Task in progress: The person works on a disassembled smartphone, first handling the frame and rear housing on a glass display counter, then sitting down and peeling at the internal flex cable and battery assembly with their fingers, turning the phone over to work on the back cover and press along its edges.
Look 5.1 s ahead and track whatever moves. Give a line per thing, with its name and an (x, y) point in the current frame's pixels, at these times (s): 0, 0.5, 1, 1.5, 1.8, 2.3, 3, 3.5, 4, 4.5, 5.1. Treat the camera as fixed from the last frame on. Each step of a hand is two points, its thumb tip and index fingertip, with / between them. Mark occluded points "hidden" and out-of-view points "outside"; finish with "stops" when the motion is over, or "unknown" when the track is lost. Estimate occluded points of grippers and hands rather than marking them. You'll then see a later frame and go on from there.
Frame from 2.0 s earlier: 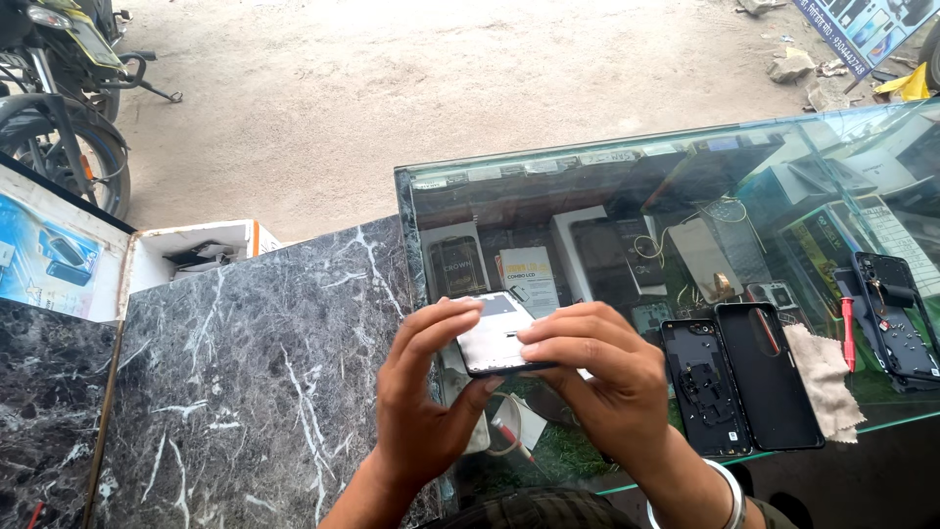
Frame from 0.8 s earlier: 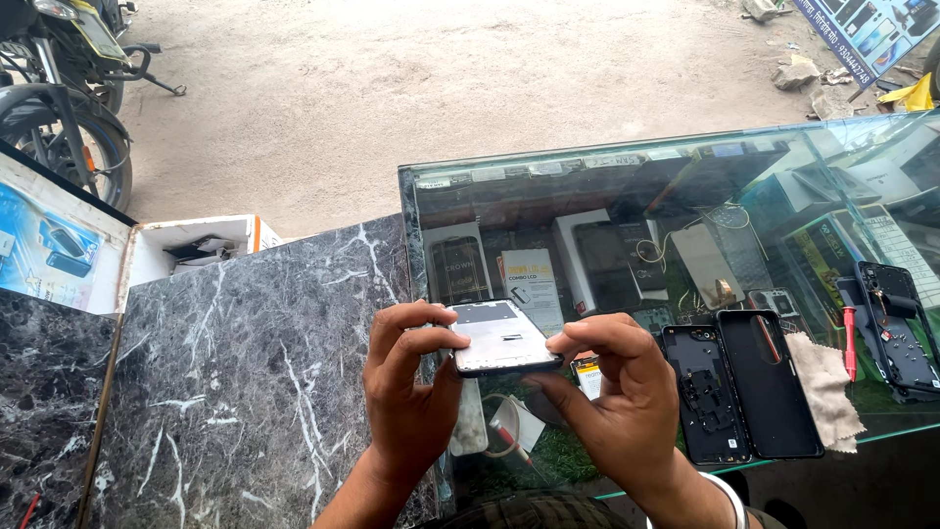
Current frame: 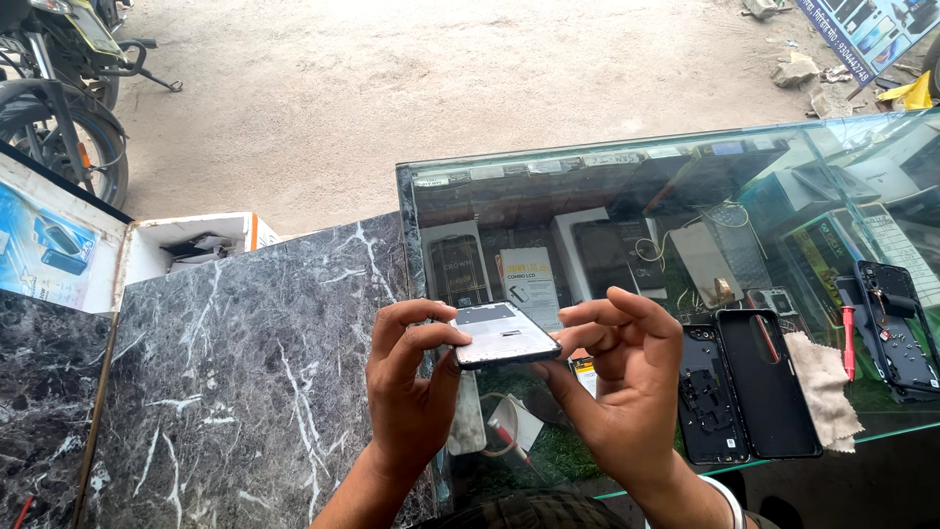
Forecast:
smartphone frame with circuit board and orange flex cable: (496, 332) (498, 334) (489, 328) (486, 310) (505, 256) (487, 295) stops
left hand: (461, 345)/(462, 338) (462, 347)/(463, 341) (458, 345)/(459, 338) (464, 342)/(465, 329) (446, 339)/(442, 316) (438, 336)/(430, 327) (426, 330)/(417, 304) (431, 328)/(409, 288) (436, 323)/(417, 281) (441, 329)/(420, 284) (455, 342)/(420, 281)
right hand: (543, 372)/(612, 295) (544, 373)/(614, 295) (568, 354)/(579, 297) (548, 334)/(524, 315) (564, 278)/(551, 253) (547, 306)/(542, 300) (573, 307)/(556, 283) (569, 308)/(554, 285) (570, 310)/(554, 288) (568, 311)/(554, 288) (570, 302)/(558, 289)

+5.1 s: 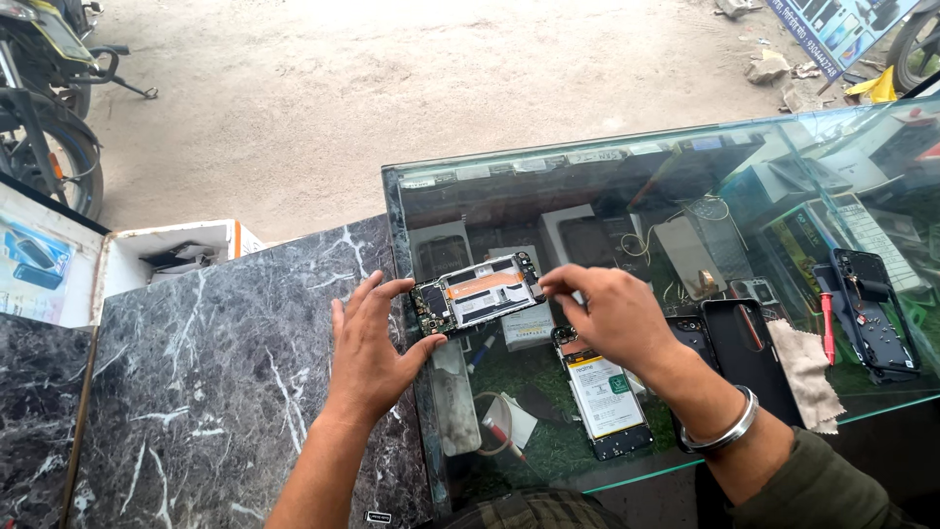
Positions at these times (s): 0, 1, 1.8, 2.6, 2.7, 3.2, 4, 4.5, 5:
smartphone frame with circuit board and orange flex cable: (476, 292) (487, 307) (477, 357) (491, 291) (489, 293) (489, 293) (487, 292) (485, 295) (466, 327)
left hand: (447, 341)/(409, 282) (438, 362)/(374, 295) (412, 297)/(427, 303) (414, 294)/(405, 271) (412, 297)/(404, 275) (421, 311)/(413, 285) (455, 342)/(431, 264) (409, 314)/(352, 231) (410, 305)/(421, 290)
right hand: (559, 297)/(546, 285) (552, 324)/(537, 304) (533, 406)/(539, 396) (547, 296)/(553, 261) (561, 287)/(558, 264) (568, 297)/(555, 286) (558, 287)/(551, 255) (553, 290)/(536, 277) (537, 361)/(527, 343)

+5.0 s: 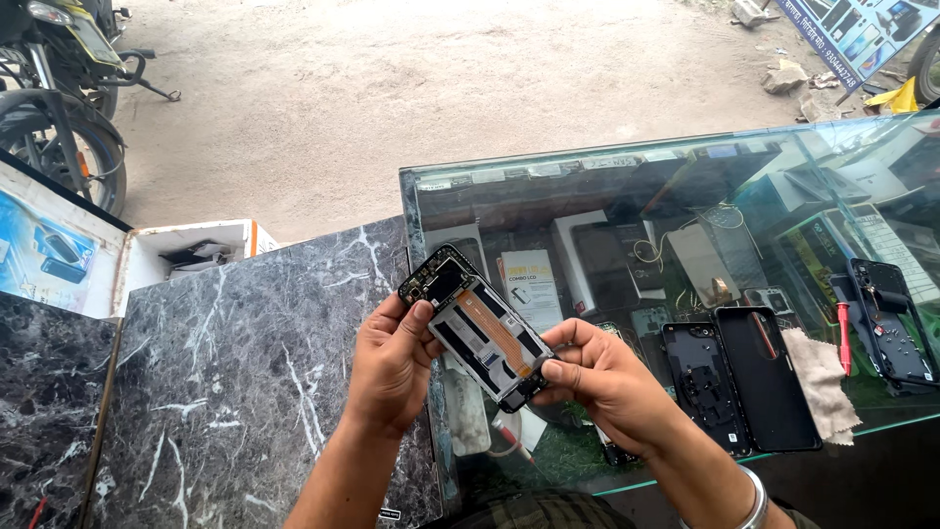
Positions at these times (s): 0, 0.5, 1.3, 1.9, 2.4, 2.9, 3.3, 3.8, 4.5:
smartphone frame with circuit board and orange flex cable: (479, 328) (485, 335) (506, 284) (504, 283) (506, 284) (508, 284) (508, 284) (506, 287) (519, 347)
left hand: (424, 304)/(436, 290) (429, 300)/(443, 289) (415, 299)/(414, 282) (433, 314)/(428, 273) (435, 320)/(433, 276) (438, 319)/(438, 277) (455, 310)/(452, 251) (456, 315)/(446, 241) (430, 260)/(469, 296)
right hand: (549, 363)/(539, 346) (553, 383)/(544, 357) (562, 285)/(555, 271) (585, 280)/(570, 260) (583, 286)/(567, 266) (574, 316)/(553, 299) (573, 320)/(555, 304) (579, 314)/(583, 274) (569, 385)/(556, 353)

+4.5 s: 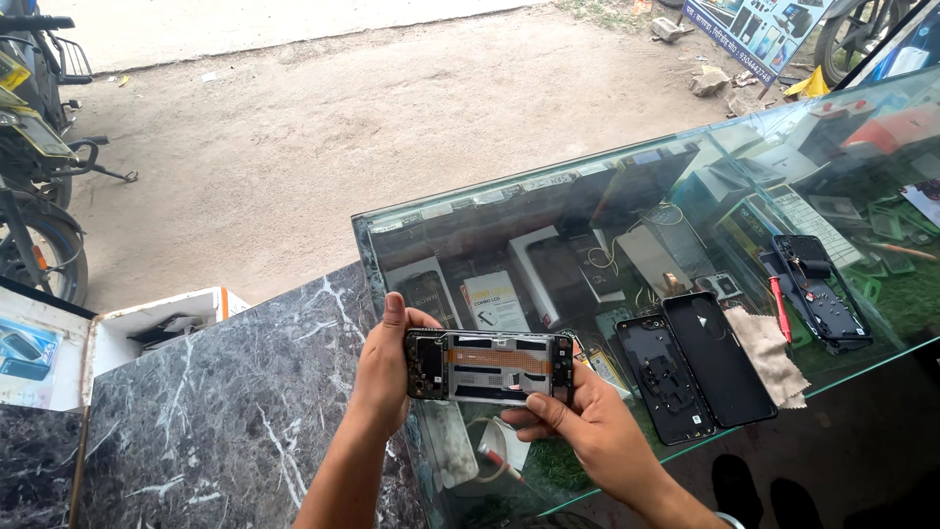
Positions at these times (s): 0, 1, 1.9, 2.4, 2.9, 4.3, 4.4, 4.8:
smartphone frame with circuit board and orange flex cable: (488, 367) (485, 392) (626, 497) outside outside outside outside outside
left hand: (389, 298)/(434, 326) (475, 403)/(468, 354) (605, 436)/(624, 427) outside outside outside outside outside
right hand: (538, 395)/(523, 366) (547, 442)/(523, 428) (642, 432)/(624, 395) outside/(682, 528) outside outside outside outside

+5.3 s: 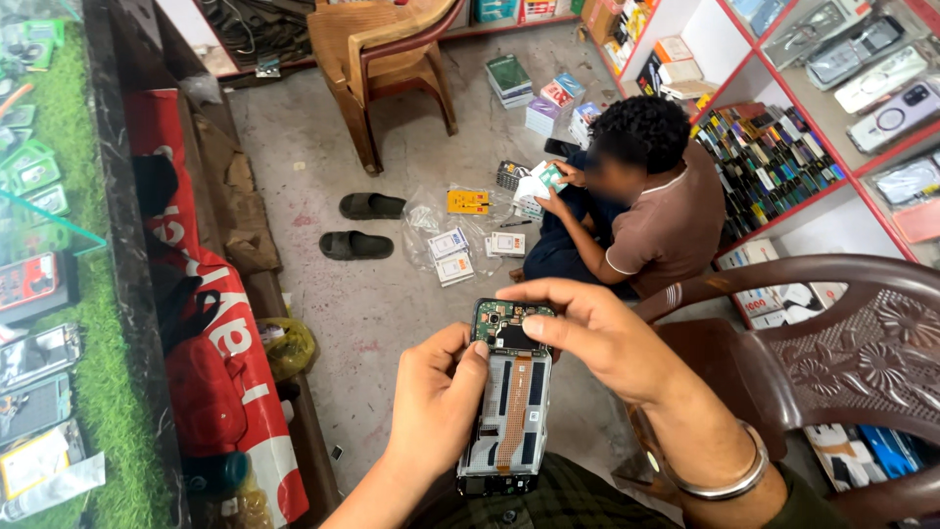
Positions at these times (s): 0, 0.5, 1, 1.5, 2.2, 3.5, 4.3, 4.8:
smartphone frame with circuit board and orange flex cable: (507, 397) (496, 399) (434, 369) (450, 318) (543, 297) (550, 378) (516, 394) (515, 396)
left hand: (483, 345)/(495, 361) (476, 352)/(497, 359) (419, 330)/(430, 334) (419, 298)/(427, 300) (513, 292)/(518, 293) (535, 385)/(535, 377) (505, 406)/(496, 397) (506, 407)/(498, 399)
right hand: (529, 326)/(500, 299) (517, 348)/(501, 319) (461, 322)/(455, 277) (465, 271)/(449, 248) (541, 261)/(517, 251) (532, 358)/(518, 360) (497, 383)/(481, 386) (499, 383)/(488, 389)

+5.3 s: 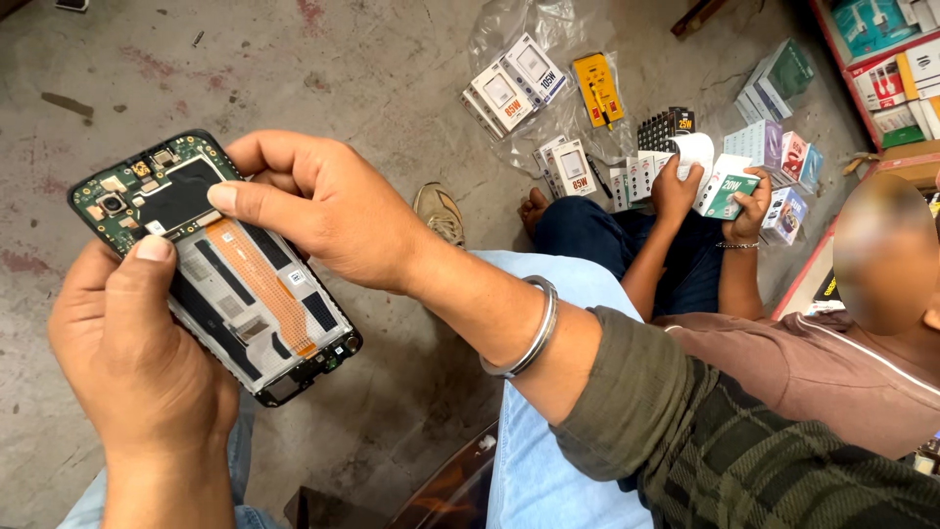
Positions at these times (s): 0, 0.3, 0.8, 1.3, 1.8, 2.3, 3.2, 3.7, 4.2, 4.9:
smartphone frame with circuit board and orange flex cable: (219, 269) (218, 275) (295, 272) (286, 277) (280, 276) (271, 274) (280, 279) stops
left hand: (146, 246)/(166, 208) (150, 255)/(169, 223) (229, 247)/(251, 223) (225, 247)/(241, 219) (196, 244)/(223, 215) (183, 244)/(207, 211) (202, 248)/(224, 216) (184, 250)/(212, 217) (196, 248)/(219, 219) (205, 249)/(226, 217)
right hand: (222, 195)/(206, 196) (227, 199)/(207, 193) (304, 188)/(278, 178) (332, 169)/(266, 164) (326, 206)/(276, 153) (337, 251)/(261, 157) (329, 223)/(290, 171) (328, 247)/(270, 170) (328, 238)/(288, 172) (330, 224)/(301, 181)

